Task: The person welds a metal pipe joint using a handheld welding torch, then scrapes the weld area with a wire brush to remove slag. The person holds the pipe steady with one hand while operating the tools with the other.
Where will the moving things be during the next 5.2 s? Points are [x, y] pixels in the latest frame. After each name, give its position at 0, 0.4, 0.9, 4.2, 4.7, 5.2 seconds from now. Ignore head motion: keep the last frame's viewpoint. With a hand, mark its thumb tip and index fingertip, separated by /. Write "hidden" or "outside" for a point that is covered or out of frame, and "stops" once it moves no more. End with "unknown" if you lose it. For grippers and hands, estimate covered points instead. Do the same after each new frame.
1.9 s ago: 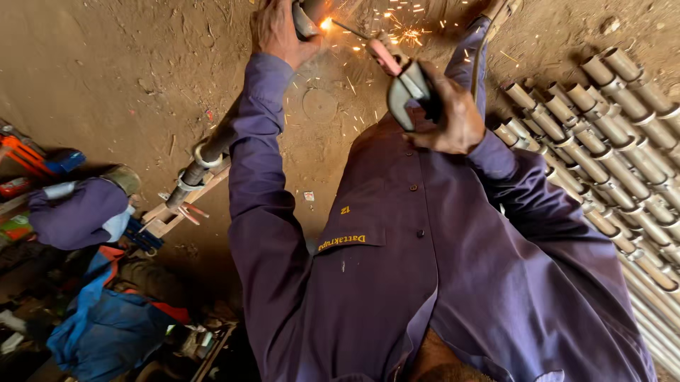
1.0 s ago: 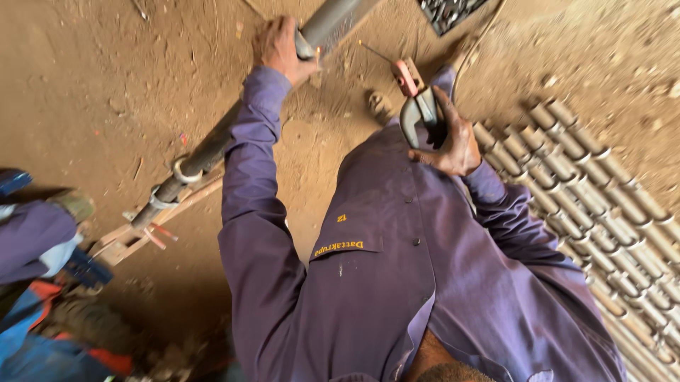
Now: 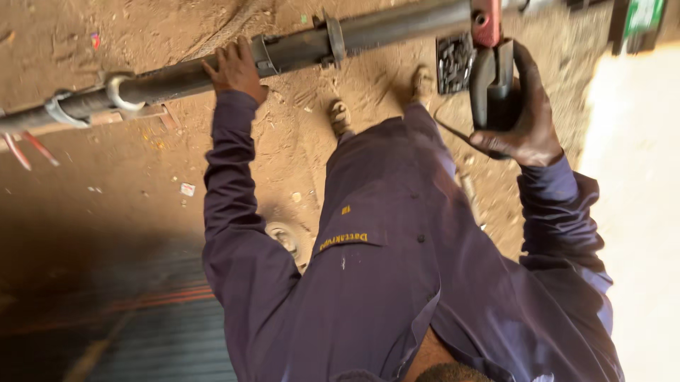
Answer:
welding electrode holder with red jaw: [493, 69] outside outside outside outside [442, 1]
long steel scaffolding pipe with cup joints: [356, 35] [340, 37] [362, 33] [361, 40] [364, 35] [367, 29]
left hand: [263, 86]/[236, 34] [234, 77]/[210, 44] [246, 56]/[234, 43] [245, 75]/[233, 65] unknown
right hand: [470, 143]/[513, 46] [472, 60]/outside outside [452, 13]/outside [457, 23]/outside [456, 67]/outside

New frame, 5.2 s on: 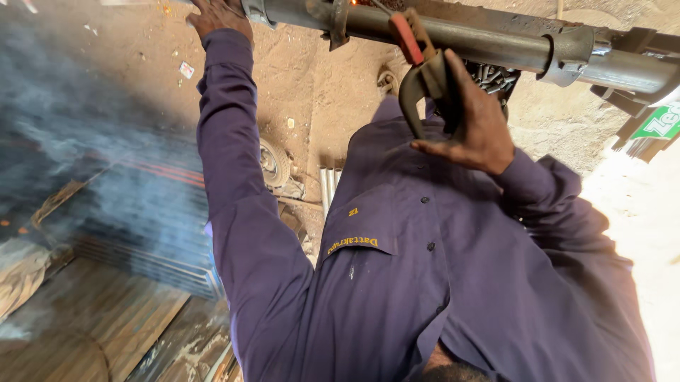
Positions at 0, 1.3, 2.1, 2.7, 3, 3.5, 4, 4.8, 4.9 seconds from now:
welding electrode holder with red jaw: [428, 76] [373, 104] [371, 107] [375, 87] [349, 94] [346, 86] [387, 104] outside outside
long steel scaffolding pipe with cup joints: [377, 25] [401, 8] [413, 9] outside stops
left hand: [234, 2]/outside outside outside outside [341, 68]/[349, 14] [343, 77]/[344, 19] [320, 68]/[289, 10] [528, 161]/[551, 136] [537, 166]/[559, 142]
right hand: [416, 147]/[454, 48] [362, 149]/[396, 85] [358, 148]/[392, 85] [361, 154]/[385, 90] [330, 127]/[343, 72] [324, 113]/[329, 72] [350, 130]/[412, 70] [646, 100]/outside [678, 83]/outside

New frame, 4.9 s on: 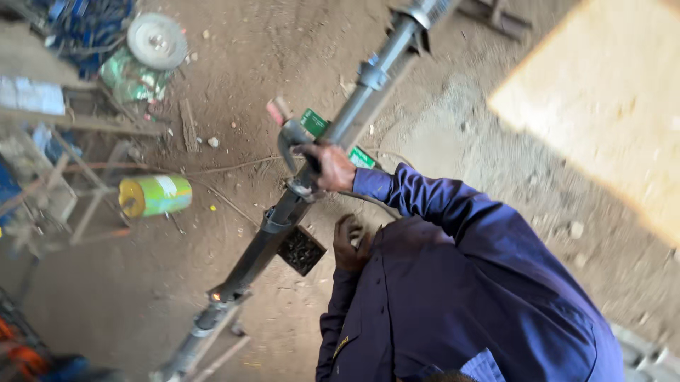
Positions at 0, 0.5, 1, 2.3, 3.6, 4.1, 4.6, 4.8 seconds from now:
welding electrode holder with red jaw: [294, 138] [298, 121] [309, 124] stops
left hand: [367, 232]/[354, 215] [367, 209]/[352, 196] [372, 203]/[357, 188] [430, 147]/[413, 138] [488, 127]/[488, 121] [437, 151]/[425, 143] [372, 161]/[359, 159] [335, 151]/[322, 150]
right hand: [313, 172]/[297, 145] [307, 138]/[292, 128] [307, 145]/[302, 136] outside outside outside outside outside

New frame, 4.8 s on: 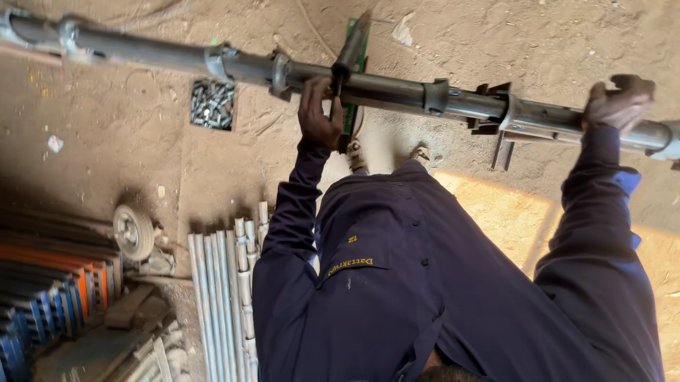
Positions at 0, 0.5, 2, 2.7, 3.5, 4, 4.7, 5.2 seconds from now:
left hand: [337, 97]/[331, 81] [401, 56]/[406, 34] [390, 58]/[391, 40] [388, 58]/[388, 42] [386, 60]/[385, 46] [386, 58]/[386, 46] [388, 60]/[387, 46] [387, 64]/[386, 54]
right hand: [602, 74]/[613, 62] [594, 76]/[611, 67] [575, 77]/[596, 71] [572, 80]/[593, 73] [570, 80]/[590, 75] stops

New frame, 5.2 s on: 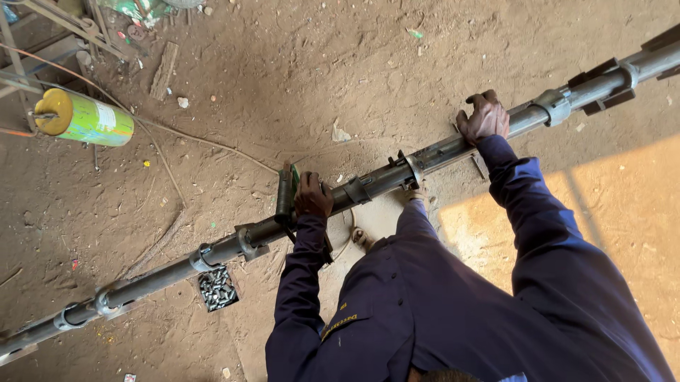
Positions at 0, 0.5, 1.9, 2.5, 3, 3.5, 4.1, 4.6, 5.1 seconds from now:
left hand: [323, 183]/[318, 178] [319, 184]/[314, 179] [307, 186]/[302, 180] [313, 184]/[306, 176] [319, 179]/[311, 171] stops
right hand: [459, 112]/[469, 100] [457, 115]/[465, 103] [446, 122]/[452, 112] [452, 114]/[461, 95] [581, 53]/[607, 19] [516, 114]/[464, 83] [530, 89]/[463, 68] [532, 85]/[457, 90] [522, 97]/[445, 93]

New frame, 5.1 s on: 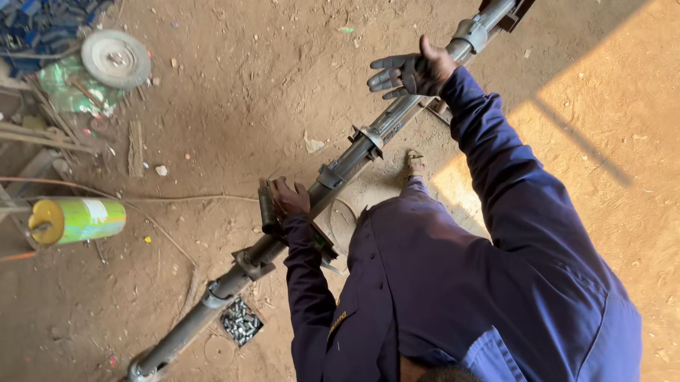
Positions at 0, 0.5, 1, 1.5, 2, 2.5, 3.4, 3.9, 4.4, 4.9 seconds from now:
right hand: [426, 35]/[369, 62] [467, 16]/[404, 44] [309, 107]/[272, 136] [399, 40]/[404, 28] [381, 69]/[392, 52] [386, 68]/[394, 55] [378, 75]/[385, 45] [378, 75]/[388, 46] stops

